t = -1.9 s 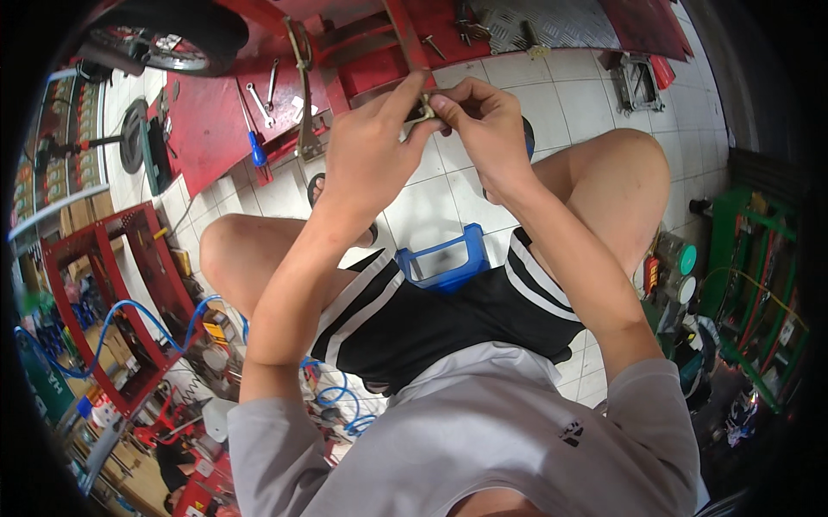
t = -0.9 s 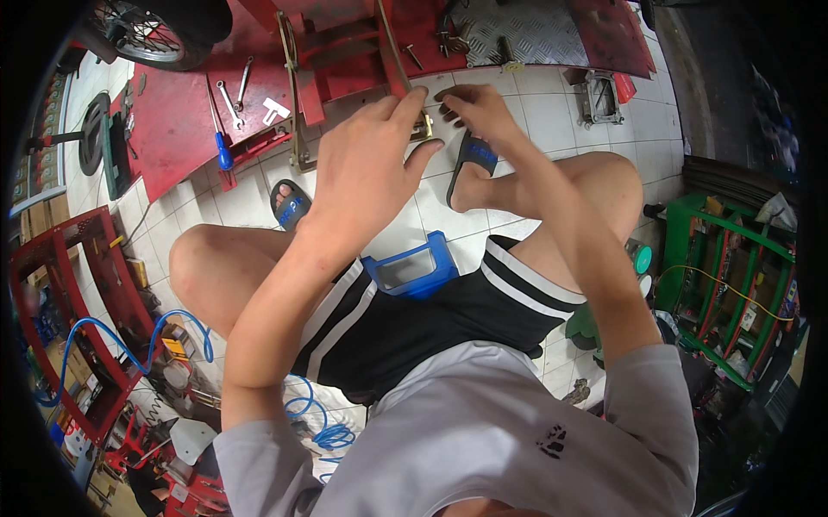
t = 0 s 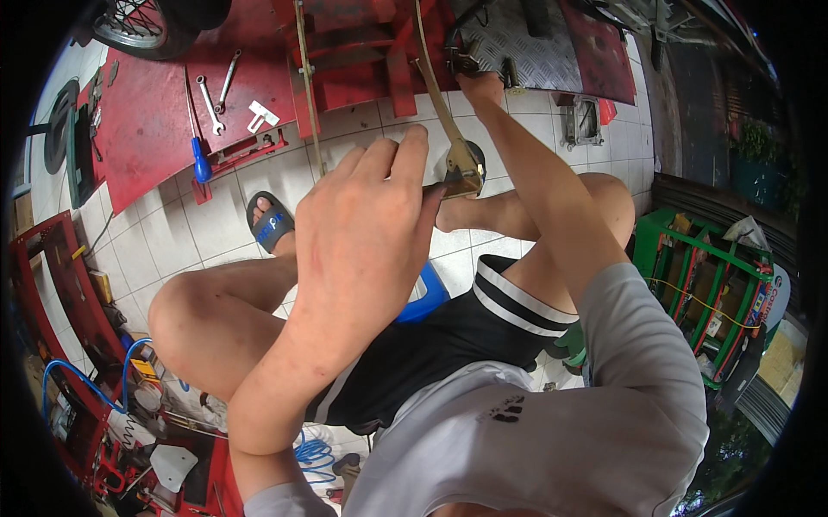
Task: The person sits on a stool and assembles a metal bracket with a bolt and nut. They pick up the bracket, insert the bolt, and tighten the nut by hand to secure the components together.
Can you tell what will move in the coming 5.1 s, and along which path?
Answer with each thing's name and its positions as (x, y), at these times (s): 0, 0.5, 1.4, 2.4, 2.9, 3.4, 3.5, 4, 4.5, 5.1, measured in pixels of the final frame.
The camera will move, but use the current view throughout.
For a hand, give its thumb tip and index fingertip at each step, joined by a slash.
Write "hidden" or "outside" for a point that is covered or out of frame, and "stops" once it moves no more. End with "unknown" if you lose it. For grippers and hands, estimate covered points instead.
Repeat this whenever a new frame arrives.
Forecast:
brass-colored metal bracket frame: (455, 181) (456, 180) (452, 186) (429, 170) (429, 174) (425, 173) (425, 173) (433, 171) (408, 174) (413, 175)
left hand: (429, 196)/(416, 147) (431, 194)/(428, 140) (436, 141)/(437, 100) (435, 158)/(422, 145) (435, 166)/(428, 151) (430, 163)/(423, 150) (431, 165)/(424, 150) (437, 167)/(426, 153) (440, 130)/(428, 122) (447, 118)/(436, 113)
right hand: (460, 77)/(473, 76) (489, 67)/(493, 57) (475, 64)/(466, 64) (468, 154)/(460, 141) (462, 154)/(452, 136) (460, 153)/(451, 138) (458, 149)/(452, 137) (459, 151)/(452, 138) (459, 150)/(454, 137) (463, 157)/(452, 141)

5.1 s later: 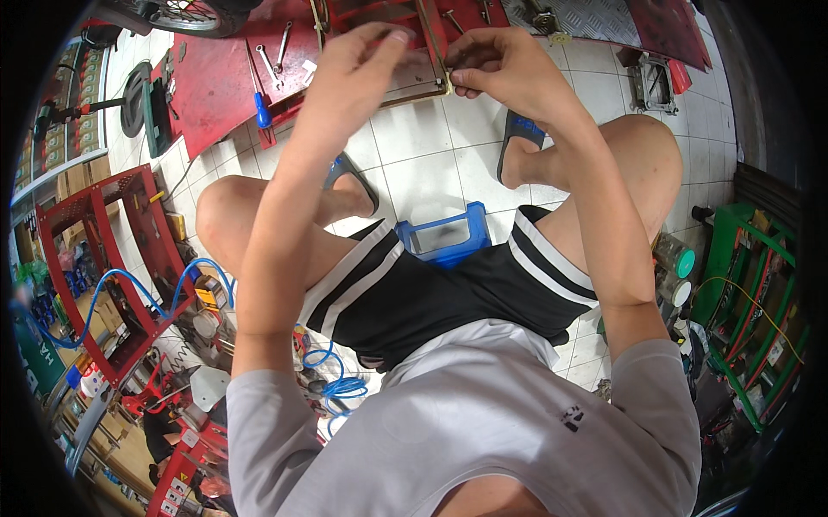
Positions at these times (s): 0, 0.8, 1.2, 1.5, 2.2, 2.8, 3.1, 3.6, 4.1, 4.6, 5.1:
brass-colored metal bracket frame: (411, 97) (411, 96) (438, 91) (438, 92) (428, 95) (429, 94) (436, 92) (417, 97) (417, 96) (388, 102) (381, 109)
left hand: (411, 35)/(420, 39) (405, 36)/(406, 43) (437, 83)/(427, 74) (435, 85)/(427, 76) (432, 82)/(426, 73) (428, 83)/(422, 75) (428, 87)/(424, 80) (420, 111)/(422, 85) (423, 76)/(411, 84) (436, 80)/(434, 83) (414, 43)/(409, 34)
right hand: (458, 77)/(448, 65) (461, 78)/(449, 63) (461, 79)/(451, 63) (462, 81)/(458, 76) (462, 79)/(459, 67) (460, 81)/(453, 69) (459, 80)/(453, 74) (461, 79)/(457, 74) (463, 78)/(461, 75) (463, 80)/(461, 75) (474, 75)/(470, 76)

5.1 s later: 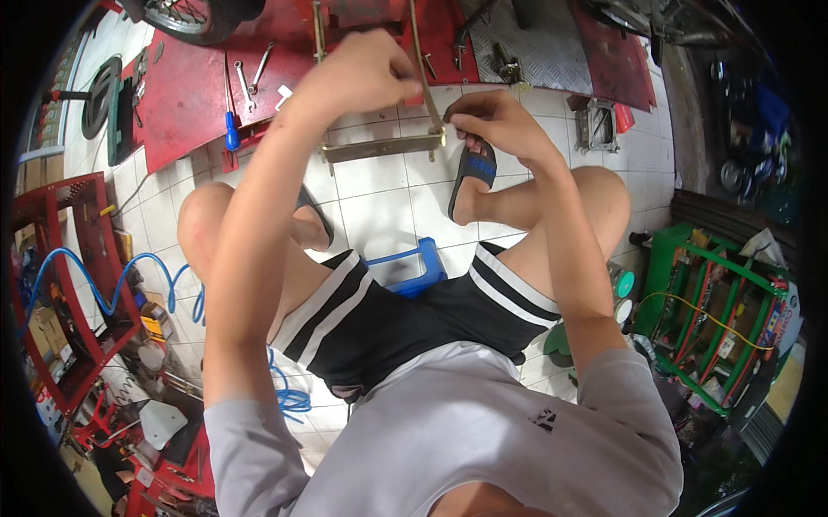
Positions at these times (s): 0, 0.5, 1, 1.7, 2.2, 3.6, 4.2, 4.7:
long bolt with flat brass head: (430, 65) (460, 62) (489, 61) (448, 152) (451, 152) (456, 153) (457, 149) (456, 146)
left hand: (414, 88)/(407, 78) (269, 40)/(259, 45) (254, 65)/(260, 61) (428, 158)/(428, 146) (437, 170)/(432, 150) (440, 148)/(430, 140) (429, 150)/(425, 148) (429, 155)/(423, 146)
right hand: (456, 123)/(450, 123) (432, 61)/(431, 52) (489, 69)/(496, 59) (465, 139)/(467, 135) (467, 141)/(473, 137) (469, 144)/(465, 149) (466, 158)/(473, 139) (467, 140)/(462, 137)

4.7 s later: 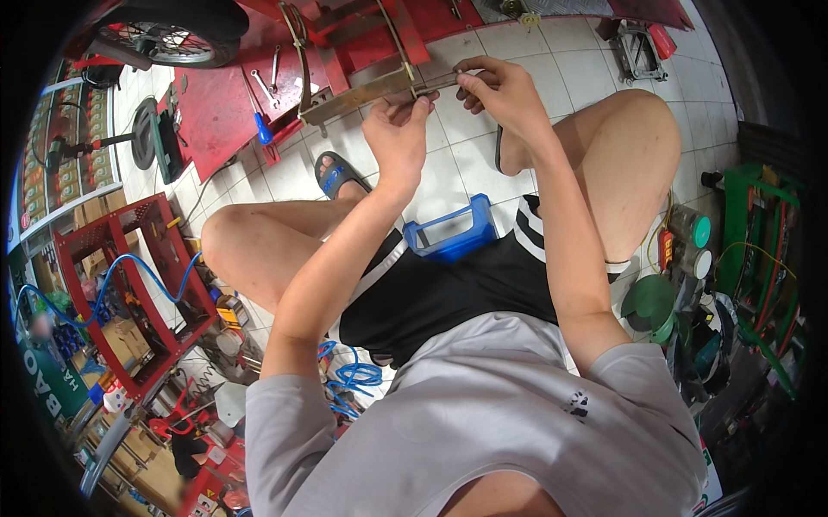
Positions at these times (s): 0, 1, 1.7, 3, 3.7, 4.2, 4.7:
long bolt with flat brass head: (442, 83) (443, 83) (452, 84) (459, 78) stops
left hand: (425, 100)/(419, 94) (437, 89)/(441, 82) (447, 109)/(442, 92) (438, 90)/(438, 82) stops
right hand: (460, 76)/(459, 76) (460, 81)/(460, 72) (470, 73)/(472, 77) (472, 73)/(474, 76) (482, 96)/(473, 60) (515, 49)/(499, 66) (519, 70)/(511, 74)

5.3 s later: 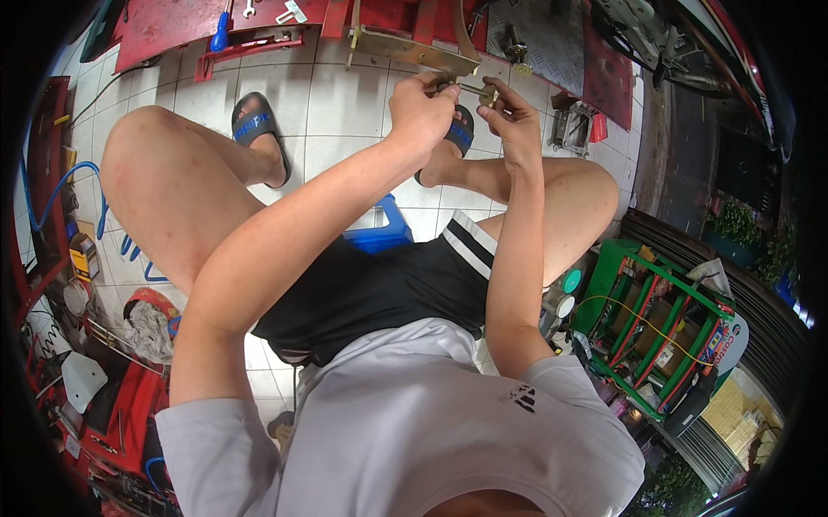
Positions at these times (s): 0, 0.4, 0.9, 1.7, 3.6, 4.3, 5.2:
long bolt with flat brass head: (476, 92) (475, 90) (477, 91) (471, 96) (458, 92) stops
left hand: (458, 87)/(453, 81) (456, 86)/(454, 81) (456, 89)/(454, 83) (440, 86)/(445, 85) (427, 79)/(425, 95) stops
right hand: (475, 113)/(484, 80) (492, 101)/(489, 89) (497, 92)/(488, 91) (497, 94)/(480, 102) (498, 96)/(489, 83) (491, 94)/(483, 82) (523, 85)/(480, 74)

